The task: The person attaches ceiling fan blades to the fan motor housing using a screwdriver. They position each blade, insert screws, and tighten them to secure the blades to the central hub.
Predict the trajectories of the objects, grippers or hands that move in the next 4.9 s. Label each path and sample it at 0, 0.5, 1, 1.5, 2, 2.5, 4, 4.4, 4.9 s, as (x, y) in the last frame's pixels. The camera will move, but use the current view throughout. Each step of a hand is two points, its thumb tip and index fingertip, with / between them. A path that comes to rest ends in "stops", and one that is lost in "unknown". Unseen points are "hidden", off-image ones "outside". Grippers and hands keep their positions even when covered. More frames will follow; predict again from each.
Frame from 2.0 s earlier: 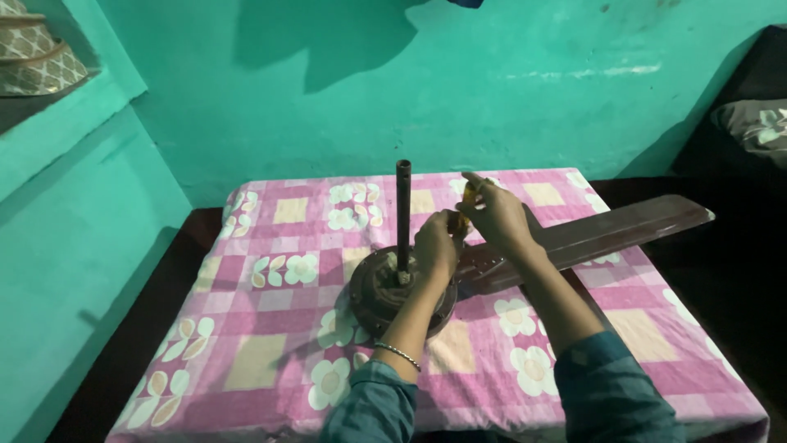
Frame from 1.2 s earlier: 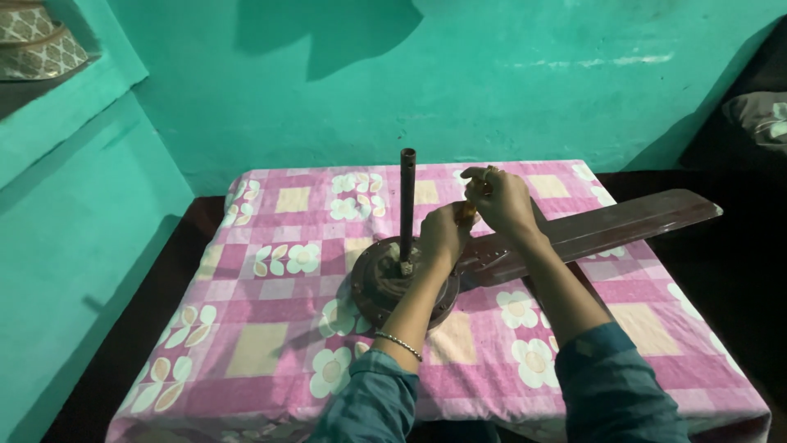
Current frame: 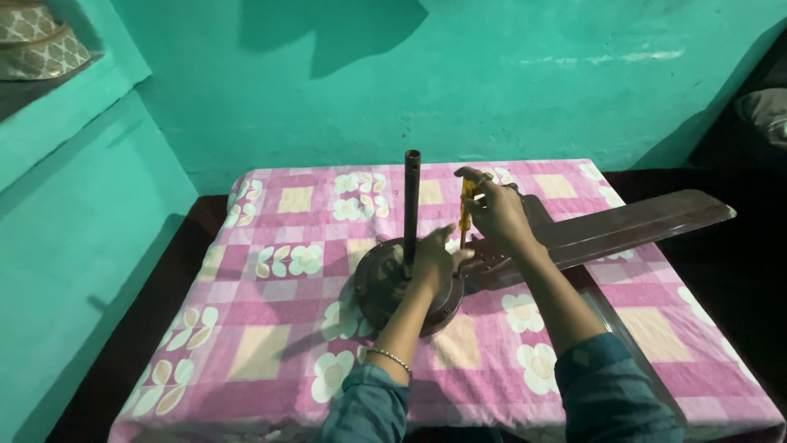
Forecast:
yellow-handled screwdriver: (465, 215) (464, 216) (461, 213) (457, 215) (477, 222) (514, 310) (474, 307) stops
brown fan blade: (611, 230) (611, 230) (611, 230) (611, 230) (602, 211) (591, 224) (580, 205) (471, 165) (411, 156)
left hand: (472, 250)/(455, 219) (444, 254)/(442, 231) (438, 244)/(430, 224) (438, 249)/(432, 228) (455, 251)/(450, 230) (444, 266)/(437, 243) (409, 254)/(394, 236) (407, 262)/(377, 252) (403, 241)/(397, 231)
right hand: (467, 202)/(459, 169) (468, 208)/(461, 169) (464, 204)/(459, 165) (457, 208)/(454, 170) (483, 212)/(484, 176) (522, 341)/(522, 340) (453, 265)/(481, 241) (428, 233)/(433, 205) (448, 237)/(446, 233)

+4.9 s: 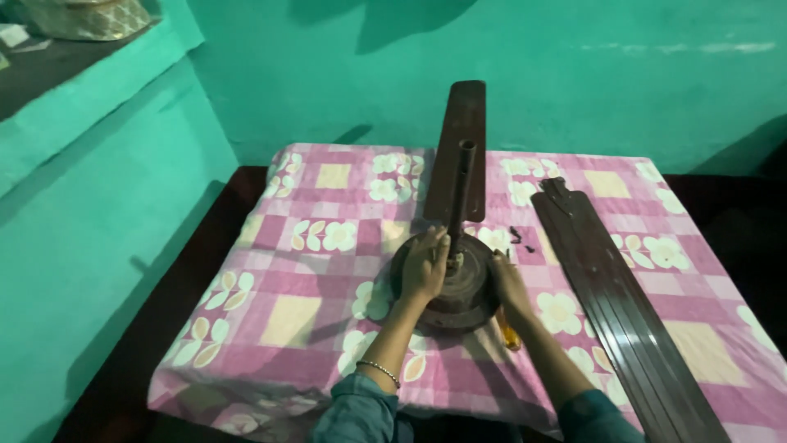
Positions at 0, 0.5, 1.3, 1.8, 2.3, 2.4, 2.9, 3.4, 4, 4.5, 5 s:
brown fan blade: (460, 150) (400, 162) stops
brown fan blade: (617, 308) (617, 308) (631, 316) (626, 303) (663, 312) (658, 308) (618, 242) (603, 204) (586, 243) (651, 319) (669, 327)
left hand: (446, 237)/(439, 226) (453, 250)/(444, 247) (497, 275)/(481, 243) (510, 287)/(513, 267) (572, 252)/(529, 231) (564, 246)/(527, 243) (533, 225)/(531, 218) (513, 219)/(512, 215) (518, 250)/(519, 244) (535, 294)/(537, 291) (546, 312)/(549, 314)
right hand: (494, 238)/(490, 233) (469, 233)/(462, 223) (558, 243)/(574, 232) (558, 269)/(618, 240) (585, 290)/(620, 241) (596, 298)/(618, 239) (598, 290)/(610, 270) (515, 264)/(514, 233) (567, 268)/(558, 259) (614, 297)/(612, 305) (594, 318)/(574, 301)

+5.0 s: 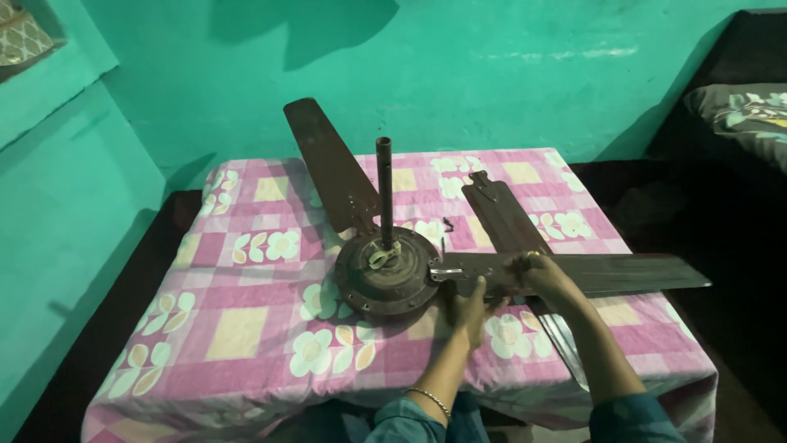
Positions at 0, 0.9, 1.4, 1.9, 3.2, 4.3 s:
brown fan blade: (578, 274) (615, 293) (609, 272) stops
small dark screw: hidden (466, 257) (458, 251) (460, 254) (432, 254) (433, 254)
left hand: (481, 279)/(485, 281) (500, 285)/(506, 285) (485, 277)/(486, 268) (491, 277)/(491, 272) (486, 285)/(459, 279) (486, 280)/(479, 271)
right hand: (517, 273)/(500, 262) (469, 252)/(463, 245) (464, 246)/(469, 247) (468, 255)/(464, 247) (432, 252)/(426, 250) (436, 262)/(429, 250)

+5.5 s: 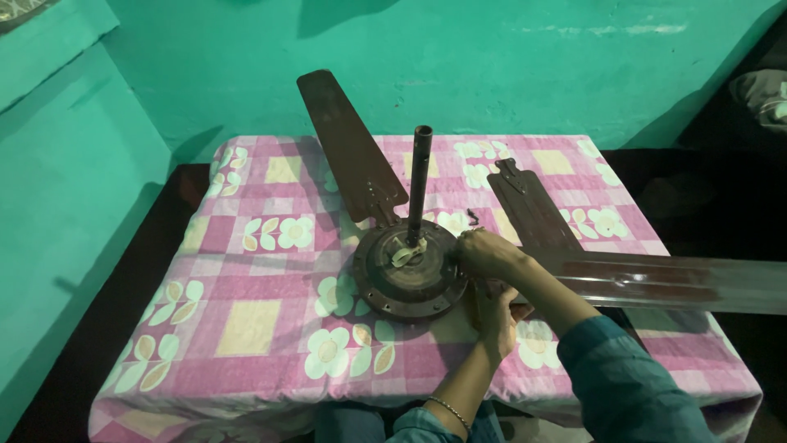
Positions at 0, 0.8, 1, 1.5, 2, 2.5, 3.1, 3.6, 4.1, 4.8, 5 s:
yellow-handled screwdriver: (471, 299) (471, 299) (471, 299) (471, 299) (471, 299) (468, 241) (454, 234) (460, 212) (522, 208) (525, 215) (517, 214)
brown fan blade: (649, 282) (647, 277) (649, 285) (644, 287) (644, 284) (624, 295) (618, 298) (618, 292) (626, 300) stops
left hand: (517, 286)/(510, 271) (512, 283)/(502, 273) (513, 288)/(490, 276) (512, 292)/(484, 276) (513, 286)/(490, 273) (508, 293)/(500, 285) (510, 291)/(508, 287) (505, 287)/(502, 284) (516, 298)/(520, 307) (491, 238)/(495, 210) (505, 239)/(505, 215)
right hand: (461, 260)/(458, 261) (457, 254)/(467, 256) (455, 254)/(455, 244) (451, 255)/(462, 251) (446, 249)/(459, 246) (465, 254)/(478, 241) (469, 224)/(478, 227) (452, 215)/(468, 224) (546, 194)/(540, 185) (545, 206)/(546, 166) (534, 200)/(536, 166)

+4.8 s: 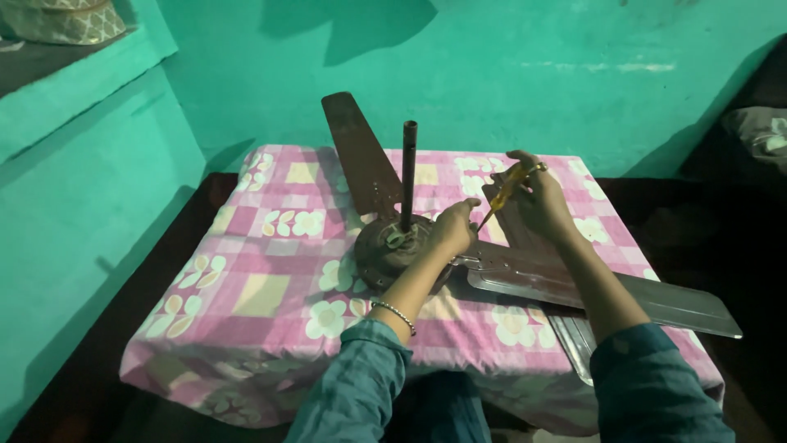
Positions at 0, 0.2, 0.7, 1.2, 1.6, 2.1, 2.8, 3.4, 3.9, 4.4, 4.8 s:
yellow-handled screwdriver: (498, 201) (492, 200) (483, 198) (478, 198) (476, 197) (475, 196) (459, 191) (465, 191) (463, 192) (461, 188) (458, 188)
left hand: (473, 224)/(478, 201) (485, 225)/(486, 205) (479, 215)/(478, 208) (477, 213)/(474, 208) (476, 213)/(473, 209) (473, 215)/(471, 208) (444, 229)/(390, 203) (441, 235)/(402, 205) (437, 237)/(402, 207) stops
right hand: (510, 189)/(510, 155) (502, 184)/(503, 156) (496, 179)/(494, 152) (489, 179)/(488, 151) (488, 179)/(486, 151) (480, 179)/(485, 148) (461, 163)/(465, 140) (460, 160)/(466, 144) (465, 165)/(467, 142) (461, 162)/(464, 138) (459, 157)/(465, 139)

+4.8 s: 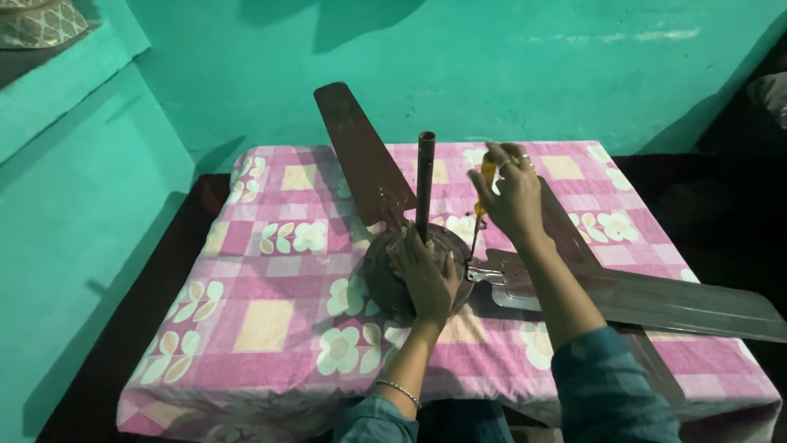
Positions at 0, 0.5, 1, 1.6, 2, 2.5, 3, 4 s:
right hand: (480, 169)/(486, 147) (491, 169)/(492, 148) (488, 171)/(496, 152) (484, 177)/(485, 150) (470, 184)/(471, 160) (480, 184)/(488, 149) stops

